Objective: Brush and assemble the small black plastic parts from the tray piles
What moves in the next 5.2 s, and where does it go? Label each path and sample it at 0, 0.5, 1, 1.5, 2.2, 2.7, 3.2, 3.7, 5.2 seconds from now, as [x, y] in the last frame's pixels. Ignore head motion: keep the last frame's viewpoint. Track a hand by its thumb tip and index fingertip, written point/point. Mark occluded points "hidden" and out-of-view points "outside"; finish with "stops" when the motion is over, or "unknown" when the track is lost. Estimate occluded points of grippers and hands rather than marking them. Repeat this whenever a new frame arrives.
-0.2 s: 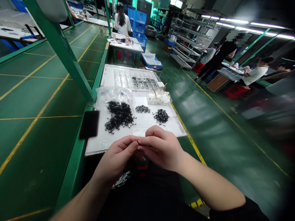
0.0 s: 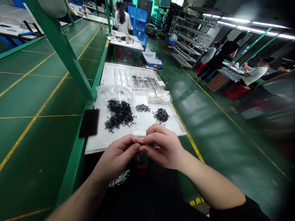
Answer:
thin blue brush: hidden hidden hidden [168, 136] [184, 120] [168, 115] hidden hidden hidden
small black plastic part: [141, 145] [140, 142] [142, 145] [140, 143] [140, 145] [129, 143] [127, 142] [135, 143] [131, 146]
left hand: [142, 143]/[143, 149] [139, 145]/[143, 146] [140, 150]/[144, 152] [141, 147]/[142, 150] [139, 149]/[141, 152] [129, 144]/[132, 148] [126, 143]/[129, 147] [132, 147]/[136, 149] [134, 147]/[132, 153]
right hand: [143, 148]/[143, 145] [139, 145]/[145, 149] [144, 149]/[142, 146] [234, 116]/[227, 131] [255, 103]/[246, 116] [148, 111]/[151, 110] [146, 112]/[149, 110] [140, 135]/[139, 134] unknown

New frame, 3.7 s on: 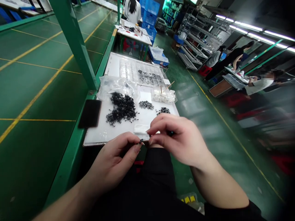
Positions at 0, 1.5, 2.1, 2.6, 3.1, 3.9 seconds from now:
small black plastic part: [142, 141] [138, 145] [138, 147] [131, 150] [131, 139] [142, 156]
left hand: [138, 145]/[142, 148] [141, 146]/[137, 152] [140, 148]/[135, 154] [134, 147]/[130, 152] [134, 139]/[130, 146] [142, 157]/[140, 166]

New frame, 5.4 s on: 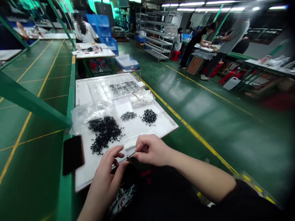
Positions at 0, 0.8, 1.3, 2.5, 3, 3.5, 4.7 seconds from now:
thin blue brush: [131, 156] [168, 137] [169, 139] [172, 144] stops
left hand: [122, 161]/[123, 149] [125, 142]/[128, 143] [106, 136]/[109, 133] [104, 131]/[103, 131] [102, 128]/[101, 129] [98, 126]/[100, 128] [92, 124]/[95, 125]
right hand: [134, 156]/[139, 153] [147, 139]/[148, 139] [145, 142]/[146, 140] [150, 143]/[146, 138] [147, 146]/[147, 139] [148, 146]/[147, 138] [148, 146]/[147, 137]

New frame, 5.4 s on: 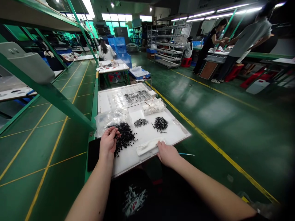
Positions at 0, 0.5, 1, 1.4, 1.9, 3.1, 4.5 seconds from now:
thin blue brush: [186, 154] [190, 150] hidden hidden hidden hidden [164, 145]
handful of black plastic parts: [115, 136] [120, 143] [131, 153] [133, 157] [136, 158] hidden hidden
small black plastic part: hidden hidden hidden hidden hidden [150, 157] [143, 161]
left hand: [111, 127]/[112, 127] [115, 133]/[116, 133] [131, 144]/[130, 143] [134, 148]/[132, 145] [135, 146]/[133, 147] [152, 157]/[154, 161] [144, 161]/[147, 168]
right hand: [158, 153]/[158, 144] [157, 154]/[155, 138] [135, 157]/[134, 155] [136, 157]/[136, 158] [139, 155]/[138, 156] [152, 154]/[147, 153] [204, 131]/[205, 133]

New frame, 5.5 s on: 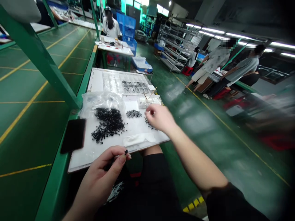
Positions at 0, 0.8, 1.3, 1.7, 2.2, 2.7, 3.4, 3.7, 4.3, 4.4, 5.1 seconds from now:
thin blue brush: hidden [158, 120] hidden hidden hidden hidden hidden hidden [151, 145] [153, 144] [160, 118]
small black plastic part: [126, 152] [121, 155] [118, 157] [130, 160] [131, 159] [131, 157] [128, 163] [129, 157] [128, 157] [127, 156] hidden
right hand: [148, 111]/[149, 114] [140, 117]/[143, 115] [131, 136]/[131, 136] [133, 161]/[129, 158] [131, 161]/[129, 159] [135, 156]/[136, 158] [133, 165]/[123, 162] [158, 148]/[153, 150] [204, 126]/[198, 135] [211, 126]/[207, 133] [137, 111]/[140, 109]

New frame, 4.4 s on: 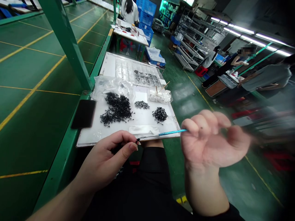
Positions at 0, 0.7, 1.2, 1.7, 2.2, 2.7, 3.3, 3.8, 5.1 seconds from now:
thin blue brush: [166, 133] [169, 113] hidden hidden hidden hidden hidden hidden hidden
handful of black plastic parts: hidden hidden hidden hidden hidden hidden [116, 146] [123, 139] hidden
small black plastic part: [138, 141] hidden hidden [135, 132] [145, 143] [143, 142] [163, 117] hidden hidden
right hand: [240, 123]/[231, 130] [147, 102]/[150, 100] unknown

